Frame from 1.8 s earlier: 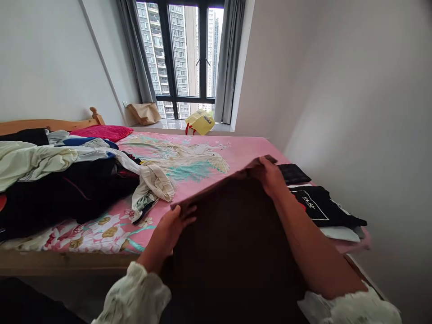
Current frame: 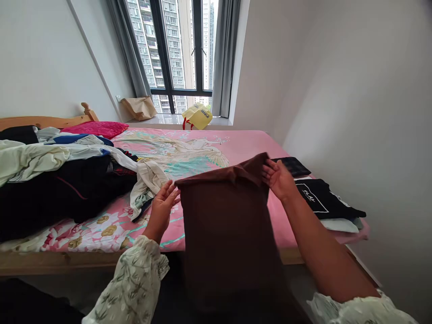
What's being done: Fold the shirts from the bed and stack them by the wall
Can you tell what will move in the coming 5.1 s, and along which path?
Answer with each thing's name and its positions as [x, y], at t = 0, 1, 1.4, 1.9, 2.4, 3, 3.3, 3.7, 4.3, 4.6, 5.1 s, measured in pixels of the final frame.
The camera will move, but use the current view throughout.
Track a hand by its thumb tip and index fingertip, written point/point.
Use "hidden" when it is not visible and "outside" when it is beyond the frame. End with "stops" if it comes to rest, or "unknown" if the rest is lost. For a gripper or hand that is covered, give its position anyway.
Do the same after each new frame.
brown short-sleeved shirt: [228, 238] [223, 232] [223, 230] [221, 226] [223, 227] [226, 229] [225, 233] [225, 241] [222, 208] stops
left hand: [177, 192]/[173, 184] [185, 250]/[179, 255] [188, 252]/[183, 246] [189, 254]/[188, 247] [189, 254]/[186, 248] [189, 249]/[188, 256] [189, 258]/[188, 266] [186, 264]/[184, 281] [185, 220]/[182, 221] [188, 224]/[184, 228] [189, 220]/[183, 225]

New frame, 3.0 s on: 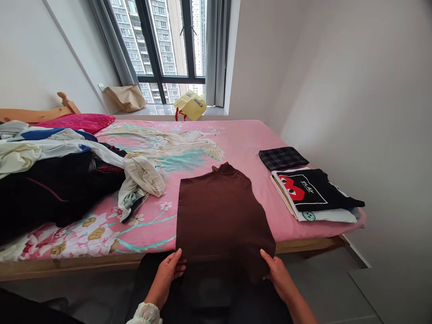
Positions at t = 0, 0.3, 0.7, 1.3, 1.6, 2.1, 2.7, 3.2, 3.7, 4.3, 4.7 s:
brown short-sleeved shirt: [221, 225] [221, 228] [221, 237] [217, 204] [218, 204] [218, 201] [221, 211] [219, 210] [223, 226] [227, 240] [224, 232]
left hand: [183, 248]/[183, 255] [183, 258]/[183, 265] [180, 265]/[179, 281] [177, 218]/[175, 219] [181, 222]/[177, 226] [181, 219]/[176, 224] [186, 219]/[187, 215] [196, 221]/[192, 218] [185, 274]/[185, 273] [191, 280]/[186, 284] [198, 286]/[194, 286]
right hand: [261, 253]/[256, 253] [268, 271]/[269, 263] [276, 267]/[272, 264] [272, 201]/[269, 202] [265, 223]/[266, 217] [266, 217]/[264, 217] [264, 205]/[262, 203] [246, 203]/[246, 197] [278, 252]/[269, 253] [280, 286]/[272, 282] [213, 236]/[210, 237]

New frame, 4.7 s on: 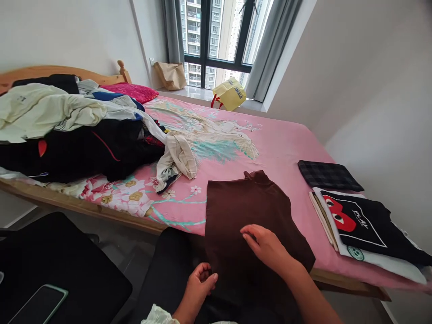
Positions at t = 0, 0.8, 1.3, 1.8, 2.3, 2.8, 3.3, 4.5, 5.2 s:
brown short-sleeved shirt: [251, 232] [255, 232] [261, 220] [267, 210] [226, 198] [232, 200] [233, 196] [236, 203] [237, 204]
right hand: [247, 234]/[241, 234] [235, 180]/[235, 180] unknown

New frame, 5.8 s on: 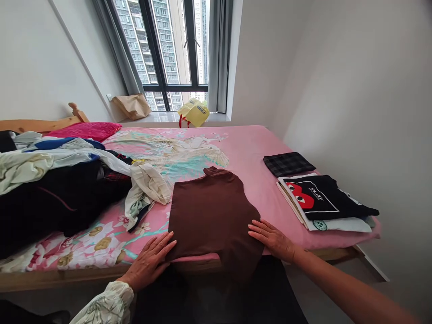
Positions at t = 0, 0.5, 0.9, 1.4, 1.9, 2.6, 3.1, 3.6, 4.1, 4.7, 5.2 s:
brown short-sleeved shirt: [213, 218] [212, 215] [211, 207] [209, 203] [208, 203] [210, 202] [210, 200] [212, 199] [208, 199] [209, 200] [211, 198]
left hand: [165, 258]/[176, 242] [161, 247]/[178, 235] [171, 229]/[174, 233] [175, 223]/[167, 232] [173, 227]/[169, 221] [173, 220]/[172, 218] [215, 208]/[211, 204] [218, 204]/[211, 200] [211, 214]/[207, 208] [206, 215]/[206, 208] [212, 204]/[210, 205]
right hand: [263, 238]/[249, 233] [261, 232]/[249, 227] [251, 216]/[246, 218] [251, 212]/[251, 207] [253, 217]/[254, 218] [255, 216]/[255, 215] [239, 220]/[234, 219] [241, 219]/[237, 216] [236, 197]/[235, 194] [230, 203]/[227, 201] [235, 217]/[232, 207]

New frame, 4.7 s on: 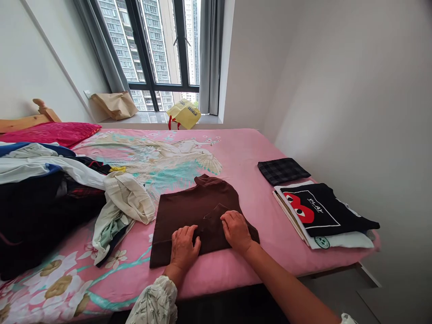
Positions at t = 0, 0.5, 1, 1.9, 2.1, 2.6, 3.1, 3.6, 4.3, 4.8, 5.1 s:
brown short-sleeved shirt: [201, 219] [204, 216] [205, 217] [208, 216] [207, 216] [204, 219] [206, 232] [210, 249] [210, 251] [209, 249] [206, 253]
left hand: [197, 236]/[198, 228] [205, 223]/[203, 224] [184, 254]/[186, 238] [218, 212]/[215, 211] [215, 211]/[212, 207] [173, 261]/[187, 249] [159, 279]/[176, 264] [171, 285]/[179, 277] [173, 213]/[173, 212] [170, 213]/[169, 214] [169, 214]/[169, 213]
right hand: [226, 222]/[222, 220] [232, 240]/[228, 227] [258, 239]/[258, 239] [262, 241]/[257, 237] [262, 240]/[259, 239] [258, 229]/[260, 233] [262, 242]/[263, 236] [249, 229]/[248, 231] [226, 193]/[227, 194] [219, 194]/[215, 187] [212, 196]/[209, 186]

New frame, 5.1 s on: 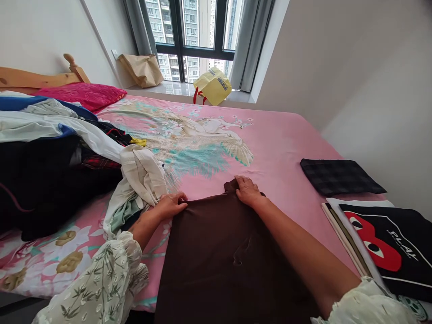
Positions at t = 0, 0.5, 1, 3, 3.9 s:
brown short-sleeved shirt: [226, 261] [226, 258] [229, 260] [231, 263] [229, 276]
left hand: [187, 203]/[187, 201] [186, 202]/[186, 204] [188, 207]/[187, 204] [185, 200]/[185, 200] [171, 295]/[176, 281]
right hand: [239, 191]/[236, 177] [242, 186]/[245, 185] [239, 189]/[241, 187] [265, 186]/[260, 184] [301, 299]/[297, 284]

